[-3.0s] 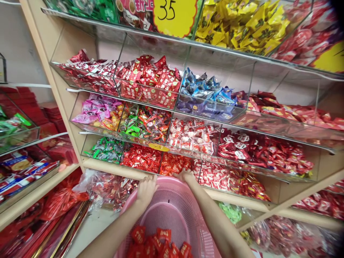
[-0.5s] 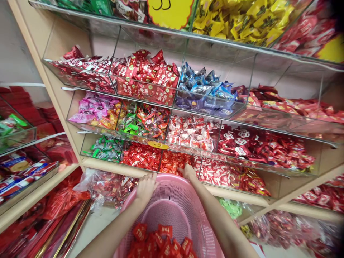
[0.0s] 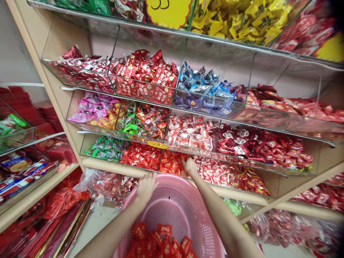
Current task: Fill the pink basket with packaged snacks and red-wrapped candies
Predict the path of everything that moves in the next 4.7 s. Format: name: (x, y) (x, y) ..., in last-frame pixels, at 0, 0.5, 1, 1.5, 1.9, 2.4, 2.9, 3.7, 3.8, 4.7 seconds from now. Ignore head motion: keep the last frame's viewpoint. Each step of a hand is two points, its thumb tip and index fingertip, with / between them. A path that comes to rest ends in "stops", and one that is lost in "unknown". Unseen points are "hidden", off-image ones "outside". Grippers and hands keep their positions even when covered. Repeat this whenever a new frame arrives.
handful of red-wrapped candies: (184, 162) (184, 177) (185, 207) (186, 256) hidden hidden hidden hidden hidden hidden

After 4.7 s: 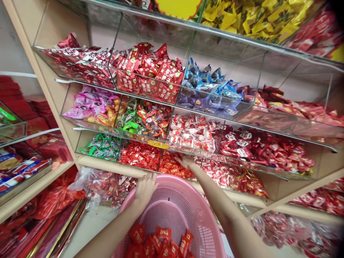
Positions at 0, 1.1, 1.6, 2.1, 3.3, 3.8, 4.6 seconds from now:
handful of red-wrapped candies: hidden hidden (179, 163) (183, 165) outside hidden hidden
right hand: (175, 157)/(178, 153) (171, 172)/(175, 166) (175, 162)/(178, 158) (179, 162)/(180, 159) outside/(167, 254) outside/(166, 230) unknown

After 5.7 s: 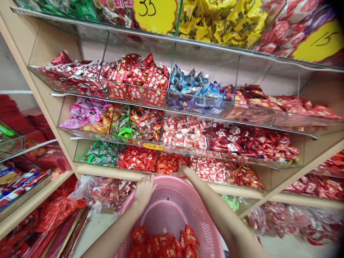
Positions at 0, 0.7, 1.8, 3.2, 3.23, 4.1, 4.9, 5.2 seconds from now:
handful of red-wrapped candies: hidden hidden (181, 170) (184, 165) (184, 165) (182, 247) hidden hidden
right hand: (171, 177)/(179, 165) (175, 176)/(179, 167) (178, 174)/(181, 166) (182, 164)/(183, 159) (182, 164)/(183, 159) outside/(178, 247) outside/(174, 245) outside/(174, 242)

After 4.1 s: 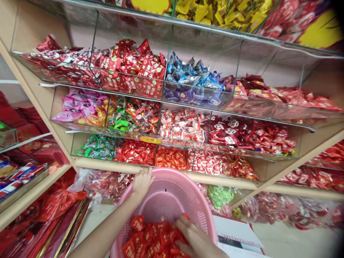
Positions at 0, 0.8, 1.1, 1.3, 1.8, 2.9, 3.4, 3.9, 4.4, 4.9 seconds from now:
right hand: (180, 244)/(174, 233) (179, 255)/(170, 232) (176, 252)/(171, 230) (175, 251)/(171, 229) (173, 257)/(170, 230) (155, 168)/(159, 156) (155, 167)/(159, 157) (155, 168)/(159, 159) (158, 163)/(160, 159) (167, 151)/(168, 151)

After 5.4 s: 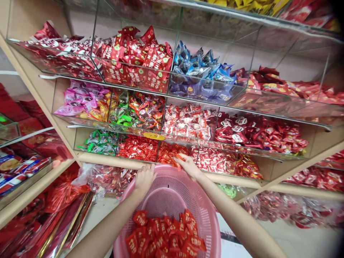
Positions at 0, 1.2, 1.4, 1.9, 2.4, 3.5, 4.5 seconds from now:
handful of red-wrapped candies: (178, 161) (171, 235) (170, 236) hidden hidden hidden hidden
right hand: (174, 158)/(175, 161) (172, 252)/(162, 242) outside/(161, 240) (167, 257)/(160, 241) (173, 236)/(166, 212) (174, 160)/(176, 151) (174, 160)/(176, 154)

